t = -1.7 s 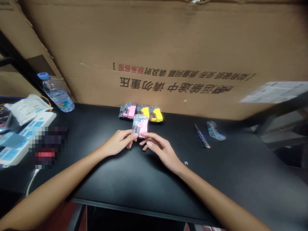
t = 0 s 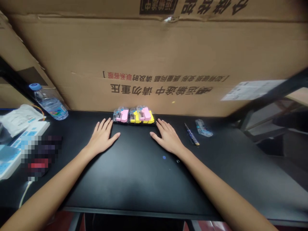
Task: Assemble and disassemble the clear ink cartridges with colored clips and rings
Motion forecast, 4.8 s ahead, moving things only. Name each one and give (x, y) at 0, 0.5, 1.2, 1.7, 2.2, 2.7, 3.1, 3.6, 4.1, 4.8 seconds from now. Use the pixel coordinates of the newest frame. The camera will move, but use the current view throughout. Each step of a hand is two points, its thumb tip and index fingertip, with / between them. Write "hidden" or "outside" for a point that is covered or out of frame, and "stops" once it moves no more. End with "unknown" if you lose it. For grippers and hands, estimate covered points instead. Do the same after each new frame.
clear cartridge body with pink cap: (141, 112) (141, 112) (141, 112) (141, 112) (141, 112) (141, 112) (141, 112) (141, 112) (141, 112) (133, 121)
pink plastic clip: (146, 114) (146, 114) (146, 114) (146, 114) (146, 114) (146, 114) (146, 114) (146, 114) (146, 114) (141, 123)
left hand: (119, 132)/(113, 120) (118, 133)/(111, 121) (119, 133)/(110, 119) (119, 134)/(111, 119) (119, 134)/(111, 120) (119, 134)/(111, 120) (119, 134)/(111, 119) (119, 134)/(111, 119) (119, 134)/(110, 119) (125, 135)/(122, 117)
right hand: (151, 132)/(155, 121) (150, 131)/(153, 121) (150, 132)/(154, 122) (151, 132)/(153, 123) (151, 132)/(153, 123) (151, 132)/(153, 123) (151, 133)/(153, 123) (151, 132)/(154, 121) (145, 133)/(141, 120) (145, 139)/(137, 130)

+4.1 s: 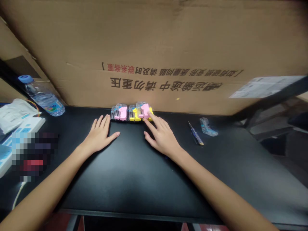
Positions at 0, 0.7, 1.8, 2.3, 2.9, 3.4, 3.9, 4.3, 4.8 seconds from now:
clear cartridge body with pink cap: (141, 108) (135, 119) (124, 140) (124, 140) (122, 143) (125, 144) stops
pink plastic clip: (145, 111) (143, 121) (137, 145) (138, 145) (137, 146) (139, 149) (138, 147) stops
slim purple screwdriver: (196, 134) (196, 134) (196, 134) (185, 130) (156, 146) (150, 139) (157, 137) (156, 142) (158, 138)
left hand: (119, 132)/(109, 116) (125, 134)/(123, 114) (133, 148)/(129, 140) (133, 148)/(129, 141) (134, 152)/(133, 140) (135, 154)/(135, 144) (134, 153)/(135, 143) (135, 153)/(136, 142) (134, 152)/(136, 139)
right hand: (146, 131)/(142, 118) (147, 139)/(139, 129) (142, 143)/(138, 137) (185, 131)/(182, 126) (153, 145)/(150, 134) (148, 143)/(141, 130) (145, 137)/(143, 138) (142, 142)/(140, 143) (146, 139)/(142, 140)

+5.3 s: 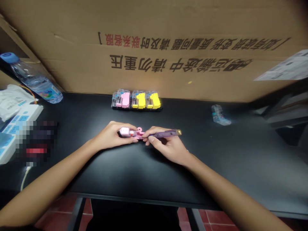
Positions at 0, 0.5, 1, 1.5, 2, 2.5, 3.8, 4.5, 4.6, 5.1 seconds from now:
clear cartridge body with pink cap: (127, 132) (126, 131) (125, 131) (118, 118) (126, 122) (132, 127) (137, 138) (125, 121) (117, 108) (98, 105)
pink plastic clip: (139, 135) (138, 135) (140, 135) (135, 119) (141, 122) (146, 131) (145, 134) (149, 130) (159, 122) (171, 102)
slim purple screwdriver: (162, 134) (161, 132) (164, 134) (157, 139) (168, 131) (152, 141) (157, 147) (164, 140) (172, 126) (193, 113)
small pink ring: hidden hidden (135, 144) (140, 140) (142, 130) stops
left hand: (137, 141)/(140, 131) (136, 141)/(138, 130) (136, 143)/(137, 130) (132, 124)/(121, 117) (133, 128)/(132, 120) (135, 134)/(136, 126) (132, 136)/(142, 132) (127, 126)/(129, 118) (120, 116)/(117, 102) (103, 106)/(97, 96)
right hand: (148, 136)/(142, 137) (146, 134)/(141, 135) (149, 136)/(145, 139) (146, 140)/(141, 142) (158, 126)/(150, 128) (149, 135)/(141, 134) (146, 135)/(145, 138) (153, 130)/(153, 133) (163, 120)/(163, 124) (183, 111)/(185, 120)

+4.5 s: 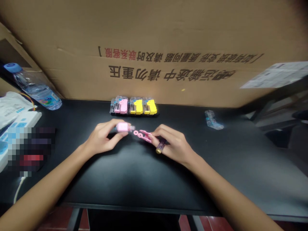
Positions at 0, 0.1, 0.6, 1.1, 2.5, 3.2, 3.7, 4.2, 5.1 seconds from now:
clear cartridge body with pink cap: (124, 128) (116, 115) (98, 111) (98, 107) (80, 108) stops
pink plastic clip: (146, 136) (156, 127) (167, 108) stops
clear cartridge body with pink cap: (116, 105) (116, 105) (116, 105) (116, 105) (117, 103) (115, 100) (123, 124) (127, 135) (133, 136)
pink plastic clip: (123, 106) (123, 106) (123, 106) (123, 106) (123, 104) (121, 100) (132, 123) (137, 134) (143, 138)
slim purple screwdriver: (161, 146) (168, 131) (187, 119) (179, 122) (176, 124) (172, 123) (173, 131) (152, 149) (161, 150)
left hand: (125, 132)/(127, 125) (119, 122)/(116, 109) (102, 113)/(96, 102) (103, 116)/(102, 113) (119, 126)/(122, 110) (117, 123)/(123, 107) (121, 127)/(122, 129) (127, 139)/(130, 132) (130, 140)/(134, 134)
right hand: (151, 136)/(151, 139) (160, 126)/(161, 130) (179, 117)/(181, 125) (173, 121)/(170, 115) (171, 122)/(168, 123) (168, 122)/(166, 113) (164, 122)/(159, 115) (145, 144)/(138, 122) (145, 142)/(142, 135)

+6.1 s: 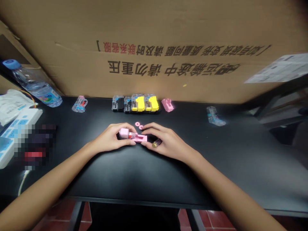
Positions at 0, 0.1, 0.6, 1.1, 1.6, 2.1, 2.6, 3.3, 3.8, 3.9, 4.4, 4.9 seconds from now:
clear cartridge body with pink cap: (127, 133) (127, 133) (127, 133) (127, 133) (128, 133) (128, 132) (128, 133) (128, 132) (127, 133) (126, 131) (116, 118) (117, 118)
pink plastic clip: (141, 138) (140, 139) (140, 139) (140, 140) (140, 140) (140, 138) (139, 137) (139, 137) (140, 137) (139, 135) (131, 119) (132, 119)
slim purple screwdriver: (158, 142) (158, 142) (170, 131) (161, 133) (158, 131) (161, 137) (158, 134) (161, 134) (168, 130) (172, 125) (160, 135) (157, 136)
small pink ring: hidden hidden hidden hidden hidden hidden hidden hidden (132, 146) (132, 146) (132, 146) (137, 136)
left hand: (136, 142)/(136, 133) (135, 142)/(136, 133) (135, 143)/(136, 134) (135, 144)/(137, 134) (135, 143)/(136, 133) (134, 141)/(136, 132) (135, 142)/(136, 132) (135, 142)/(136, 130) (135, 141)/(136, 133) (134, 138)/(134, 132) (126, 122)/(122, 116) (127, 122)/(122, 114)
right hand: (143, 142)/(140, 136) (145, 141)/(140, 135) (168, 122)/(151, 129) (146, 133)/(143, 134) (145, 132)/(142, 137) (147, 138)/(141, 140) (142, 135)/(138, 139) (145, 132)/(144, 142) (152, 126)/(147, 129) (157, 121)/(153, 127) (144, 135)/(142, 139) (145, 134)/(141, 135)

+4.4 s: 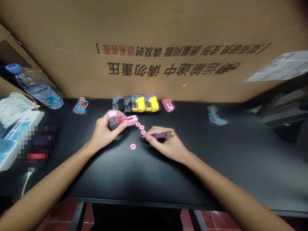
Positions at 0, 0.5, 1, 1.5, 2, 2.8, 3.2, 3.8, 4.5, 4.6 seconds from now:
clear cartridge body with pink cap: (116, 119) (117, 119) (122, 120) (128, 122) (133, 125) (137, 138) (114, 108) (99, 109) (91, 103) (91, 103)
pink plastic clip: (131, 120) (132, 120) (137, 123) (140, 125) (141, 136) (145, 143) (156, 122) (167, 104) stops
slim purple screwdriver: (160, 135) (157, 136) (156, 140) (163, 132) (151, 140) (152, 144) (172, 126) (191, 107) (167, 118) (167, 118)
small pink ring: (133, 146) (137, 136) (137, 137) (138, 130) stops
left hand: (127, 122)/(122, 117) (127, 123)/(122, 115) (131, 127)/(129, 118) (132, 129)/(132, 122) (134, 133)/(134, 129) (134, 140)/(141, 133) (115, 115)/(112, 105) (101, 109)/(95, 107) (103, 116)/(99, 108) (102, 115)/(98, 108)
right hand: (145, 135)/(143, 139) (145, 135)/(141, 136) (145, 138)/(139, 140) (154, 129)/(147, 127) (143, 139)/(139, 138) (146, 138)/(147, 144) (164, 119)/(160, 123) (184, 103)/(179, 107) (149, 124)/(149, 114) (149, 125)/(150, 114)

